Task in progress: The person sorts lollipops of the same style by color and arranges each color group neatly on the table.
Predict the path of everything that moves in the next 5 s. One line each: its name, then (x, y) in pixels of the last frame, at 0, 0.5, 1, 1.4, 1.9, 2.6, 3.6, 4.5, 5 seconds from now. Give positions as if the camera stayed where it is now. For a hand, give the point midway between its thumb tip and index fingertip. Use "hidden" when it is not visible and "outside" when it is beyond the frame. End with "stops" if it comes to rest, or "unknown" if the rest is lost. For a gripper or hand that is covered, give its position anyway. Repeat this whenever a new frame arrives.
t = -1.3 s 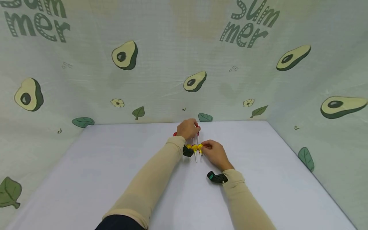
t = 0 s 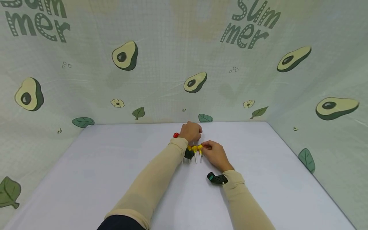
left hand: (202, 135) (201, 134) (201, 133) (198, 129) (179, 136) (159, 150) (144, 157) (139, 155) (141, 155)

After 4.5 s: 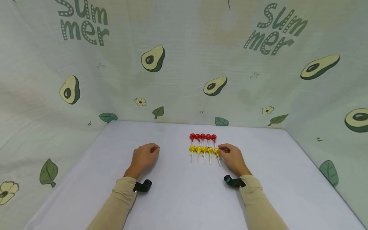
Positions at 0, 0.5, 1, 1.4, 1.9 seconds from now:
right hand: (220, 150) (219, 151) (225, 150) (243, 152) (249, 154)

